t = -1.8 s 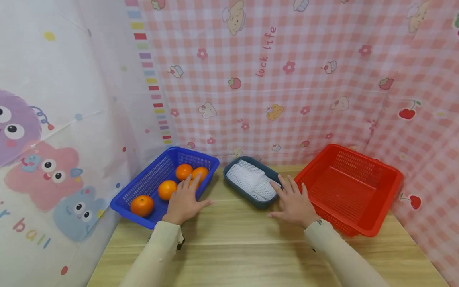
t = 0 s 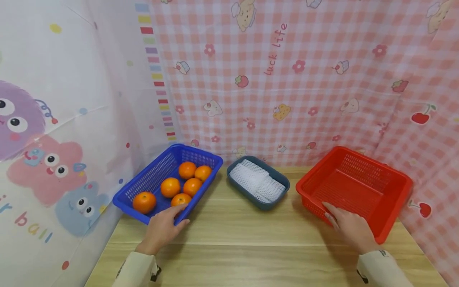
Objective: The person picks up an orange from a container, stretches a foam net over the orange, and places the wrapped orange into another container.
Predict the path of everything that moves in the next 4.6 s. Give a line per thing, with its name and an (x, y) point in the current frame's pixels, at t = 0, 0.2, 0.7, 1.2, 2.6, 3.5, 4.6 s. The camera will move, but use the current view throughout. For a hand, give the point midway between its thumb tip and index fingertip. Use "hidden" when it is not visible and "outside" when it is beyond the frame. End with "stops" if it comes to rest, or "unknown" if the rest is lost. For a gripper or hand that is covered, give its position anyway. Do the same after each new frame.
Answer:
orange: (144, 203) (144, 203) (148, 199) (148, 199) (165, 193) (212, 192) (231, 200)
left hand: (189, 209) (183, 202) (163, 193) (157, 194) (169, 190) (214, 187) (232, 196)

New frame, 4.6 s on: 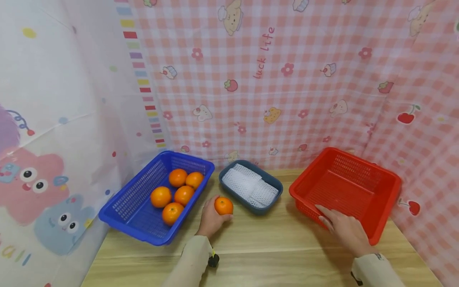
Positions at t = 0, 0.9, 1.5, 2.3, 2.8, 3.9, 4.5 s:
left hand: (225, 202) (224, 197) (202, 188) (199, 195) stops
right hand: (312, 210) (312, 210) (312, 210) (294, 193) (262, 182) (245, 183) (246, 182)

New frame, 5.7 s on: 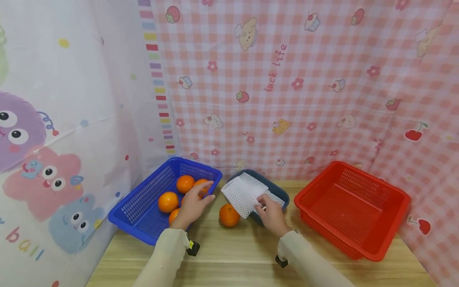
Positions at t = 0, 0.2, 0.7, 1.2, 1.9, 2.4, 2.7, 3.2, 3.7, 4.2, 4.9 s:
white foam net: (242, 196) (241, 197) (241, 204) (244, 204) (241, 205) (243, 207) (242, 208) (244, 210) (247, 212) (249, 215) (251, 216)
left hand: (213, 187) (220, 184) (229, 193) (237, 196) (243, 199) (242, 200) (239, 200) (237, 199) (228, 200) (230, 206) (232, 208)
right hand: (254, 201) (253, 202) (254, 204) (247, 189) (241, 199) (243, 198) (242, 201) (244, 204) (248, 206) (249, 209) (251, 211)

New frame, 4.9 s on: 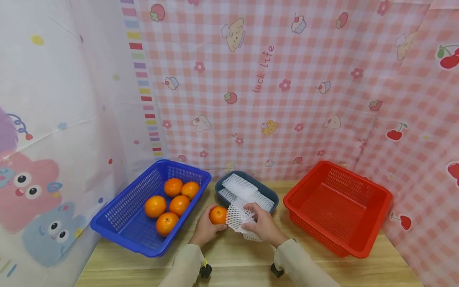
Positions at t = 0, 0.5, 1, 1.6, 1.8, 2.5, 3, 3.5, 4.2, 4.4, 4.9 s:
orange: (219, 216) (218, 210) (223, 203) (236, 215) (235, 215) (230, 215) (228, 214) (229, 214) (229, 216) (229, 215) (227, 211)
white foam net: (240, 218) (242, 219) (242, 219) (249, 221) (248, 221) (238, 218) (228, 206) stops
left hand: (221, 211) (218, 205) (220, 198) (233, 208) (232, 208) (229, 208) (226, 205) stops
right hand: (241, 213) (241, 214) (242, 213) (241, 210) (242, 206) (240, 205) (238, 209) (239, 203) (237, 206) (238, 208) (232, 215)

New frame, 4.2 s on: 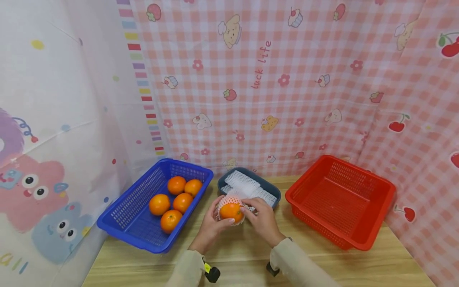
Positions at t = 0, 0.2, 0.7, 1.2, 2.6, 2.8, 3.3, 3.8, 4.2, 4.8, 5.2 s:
orange: (231, 211) (231, 210) (228, 207) (226, 207) (240, 218) (241, 219) (242, 220) (246, 218) (255, 209) (282, 192) (303, 188)
white foam net: (230, 204) (230, 203) (228, 203) (227, 204) (241, 217) (242, 218) (242, 219) (246, 218) (256, 208) (283, 192) (303, 188)
left hand: (228, 204) (227, 204) (226, 201) (224, 202) (228, 203) (218, 195) (203, 192) (196, 198) stops
right hand: (239, 202) (240, 204) (235, 211) (231, 213) (236, 214) (238, 215) (239, 216) (243, 214) (253, 206) (279, 190) (299, 187)

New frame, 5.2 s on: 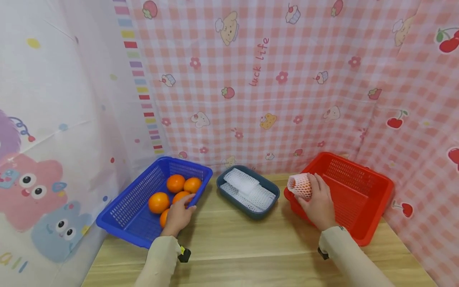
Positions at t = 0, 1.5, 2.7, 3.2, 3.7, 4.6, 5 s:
orange: (301, 185) (307, 198) stops
white foam net: (301, 185) (306, 196) (312, 196) stops
orange: (165, 218) (165, 218) hidden (173, 215) (172, 216) (170, 208) (174, 198)
left hand: (196, 197) (196, 197) (191, 196) (175, 207) (173, 212) (175, 202) (178, 193)
right hand: (297, 184) (303, 193) (291, 202) stops

